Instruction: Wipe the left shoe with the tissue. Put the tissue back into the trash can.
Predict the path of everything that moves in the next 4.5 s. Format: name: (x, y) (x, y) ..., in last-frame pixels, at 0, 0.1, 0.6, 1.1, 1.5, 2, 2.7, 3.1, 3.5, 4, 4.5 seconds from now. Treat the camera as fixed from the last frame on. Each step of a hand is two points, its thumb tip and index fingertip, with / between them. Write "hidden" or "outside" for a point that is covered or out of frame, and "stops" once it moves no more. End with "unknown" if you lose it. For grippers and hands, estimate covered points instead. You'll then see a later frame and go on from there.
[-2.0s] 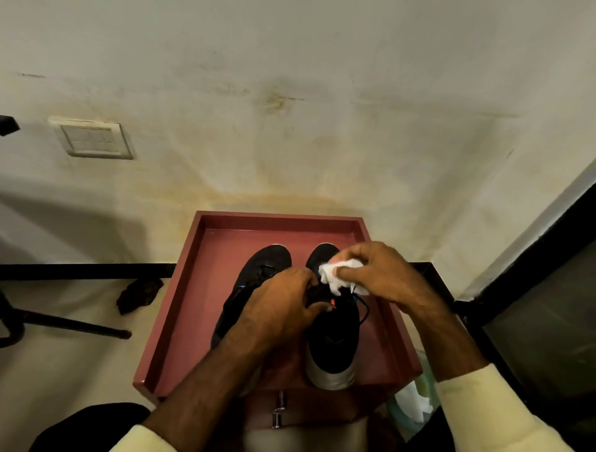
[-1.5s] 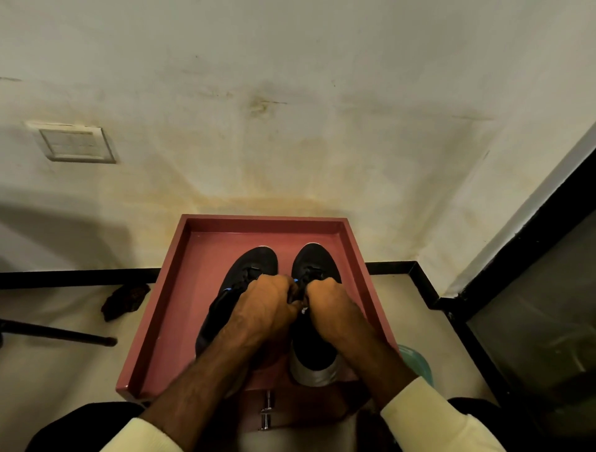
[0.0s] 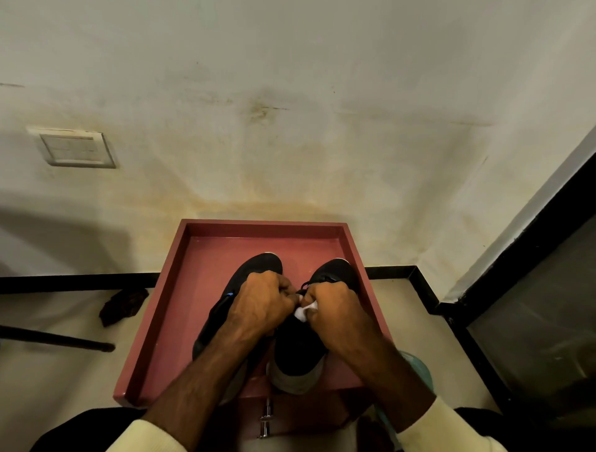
white crumpled tissue: (304, 311) (305, 305) (311, 319) (324, 334) (319, 333) (315, 305) (313, 308) (327, 280) (319, 284) (346, 289) (329, 299)
left hand: (294, 294)/(291, 302) (291, 292)/(288, 305) (295, 292)/(290, 307) (294, 292)/(287, 306) (301, 291)/(295, 300) (295, 292)/(292, 303) (290, 293)/(296, 300) (298, 296)/(291, 307) (312, 304)/(299, 300) (295, 293)/(284, 284) (313, 281)/(319, 280)
right hand: (309, 308)/(310, 307) (312, 298)/(313, 300) (307, 317)/(308, 316) (315, 340)/(304, 337) (319, 335)/(316, 310) (306, 306)/(302, 306) (308, 307)/(304, 301) (329, 280)/(317, 273) (320, 284)/(315, 279) (346, 272)/(342, 276) (331, 270)/(323, 287)

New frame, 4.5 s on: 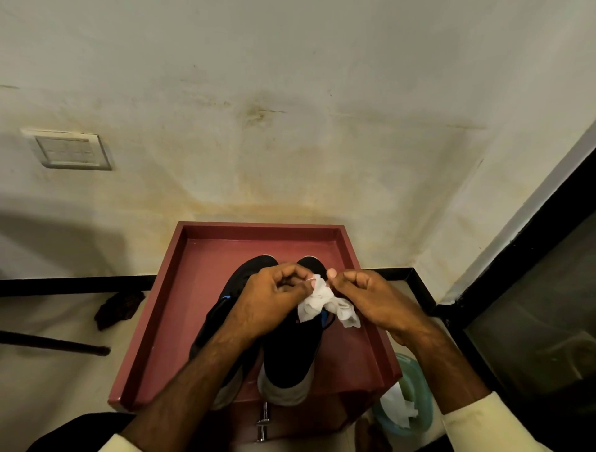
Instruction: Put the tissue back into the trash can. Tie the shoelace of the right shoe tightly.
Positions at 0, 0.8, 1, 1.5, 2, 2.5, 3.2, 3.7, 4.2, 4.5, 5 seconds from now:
black sneaker with white sole: (221, 315) (221, 315) (221, 315) (221, 315) (221, 315) (221, 315) (223, 328) (224, 323) stops
black sneaker with white sole: (293, 334) (293, 334) (293, 334) (296, 330) (298, 331) (298, 330) (307, 332) stops
white crumpled tissue: (326, 302) (358, 325) (374, 356) stops
left hand: (311, 284)/(316, 282) (293, 278)/(307, 267) (284, 281)/(293, 280) (294, 315)/(291, 288) (288, 309)/(287, 291) (275, 300)/(288, 283) (240, 299)/(226, 281) (279, 313)/(297, 290) (292, 302)/(297, 296) (299, 327)/(290, 291) (287, 325)/(291, 312)
right hand: (329, 273)/(321, 290) (339, 304)/(344, 305) (344, 311)/(350, 312) (314, 319)/(320, 309) (338, 291)/(334, 296) (304, 313)/(324, 308) (316, 316)/(321, 309) (318, 314)/(327, 312) (342, 289)/(347, 299) (351, 281)/(349, 292) (367, 283)/(366, 296)

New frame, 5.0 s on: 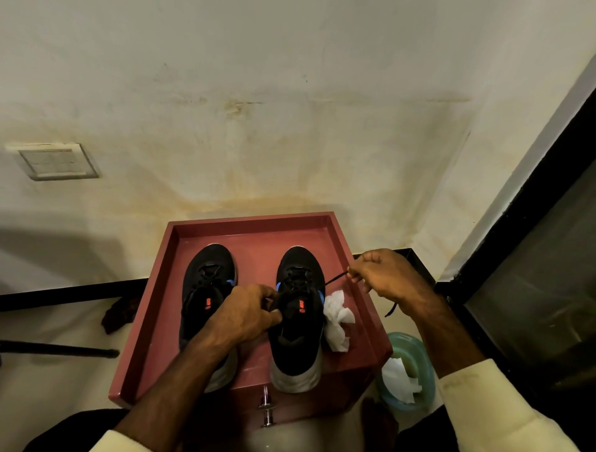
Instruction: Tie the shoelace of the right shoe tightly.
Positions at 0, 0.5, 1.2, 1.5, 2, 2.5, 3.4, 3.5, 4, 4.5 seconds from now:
left hand: (277, 312)/(281, 300) (298, 296)/(294, 277) (291, 305)/(281, 276) (281, 311)/(277, 291) (300, 287)/(302, 258) (274, 242)/(285, 267) (193, 234)/(209, 242) (190, 236)/(206, 240) (301, 316)/(273, 318) (283, 306)/(274, 316)
right hand: (352, 265)/(351, 278) (315, 294)/(313, 296) (316, 296)/(313, 297) (322, 292)/(321, 301) (322, 290)/(317, 295) (310, 283)/(317, 284) (310, 311)/(319, 304) (309, 312)/(315, 297) (307, 304)/(318, 301) (324, 291)/(325, 296)

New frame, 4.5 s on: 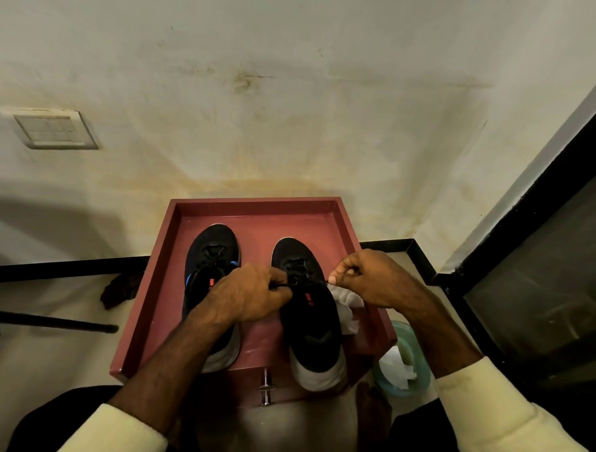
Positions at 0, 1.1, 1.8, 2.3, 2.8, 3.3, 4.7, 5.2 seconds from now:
black sneaker with white sole: (308, 312) (307, 312) (301, 310) (295, 315) stops
left hand: (289, 290)/(279, 300) (301, 302)/(277, 296) (293, 298)/(291, 274) (296, 283)/(292, 279) (297, 290)/(290, 286) (279, 256)/(268, 232) (299, 252)/(289, 263) (277, 253)/(268, 268)
right hand: (331, 277)/(332, 282) (305, 314)/(303, 298) (302, 284)/(300, 279) (307, 311)/(305, 287) (329, 266)/(343, 281) (304, 260)/(308, 252) (292, 278)/(300, 277) (328, 247)/(322, 265)

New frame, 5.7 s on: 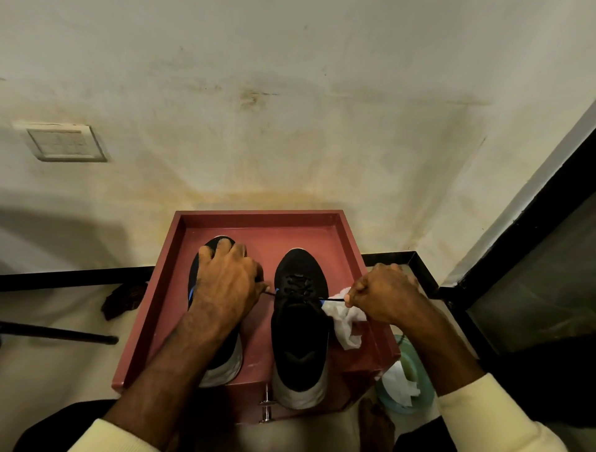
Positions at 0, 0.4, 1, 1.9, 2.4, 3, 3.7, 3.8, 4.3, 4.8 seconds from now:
left hand: (270, 281)/(255, 269) (274, 274)/(275, 275) (271, 258)/(285, 251) (288, 266)/(291, 264) (279, 270)/(291, 267) (291, 275)/(290, 268) (289, 269)/(293, 275) (289, 268)/(294, 274) (296, 277)/(293, 268) (296, 286)/(294, 277)
right hand: (346, 291)/(351, 298) (344, 273)/(340, 276) (325, 255)/(318, 249) (296, 270)/(297, 265) (298, 272)/(304, 261) (297, 277)/(295, 270) (301, 272)/(306, 267) (301, 276)/(302, 271) (293, 287)/(305, 266) (296, 285)/(293, 285)

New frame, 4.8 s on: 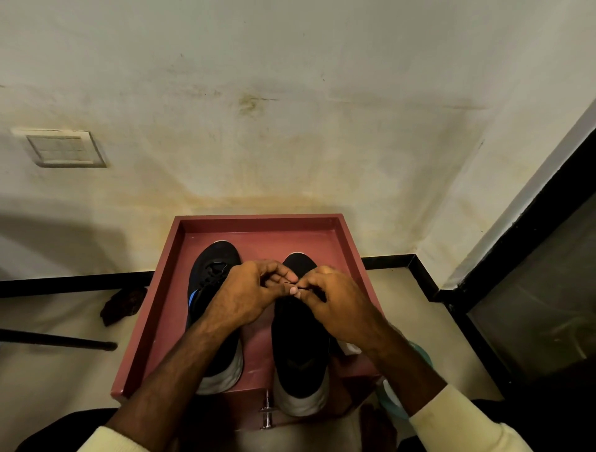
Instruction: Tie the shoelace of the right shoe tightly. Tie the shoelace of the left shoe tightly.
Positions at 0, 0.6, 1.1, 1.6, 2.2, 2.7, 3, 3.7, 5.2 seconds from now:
black sneaker with white sole: (210, 311) (210, 311) (210, 311) (210, 311) (210, 311) (210, 311) (210, 311) (210, 311) (194, 319)
left hand: (296, 291)/(294, 282) (290, 286)/(292, 289) (290, 286)/(294, 288) (290, 285)/(295, 287) (271, 298)/(273, 299) (270, 286)/(275, 281) (242, 261)/(250, 256) (177, 294)/(181, 290) (146, 275)/(151, 275)
right hand: (297, 290)/(294, 290) (298, 308)/(290, 290) (307, 302)/(296, 285) (299, 297)/(294, 283) (337, 301)/(334, 300) (316, 316)/(319, 289) (295, 318)/(292, 291) (244, 279)/(250, 281) (279, 237)/(292, 257)

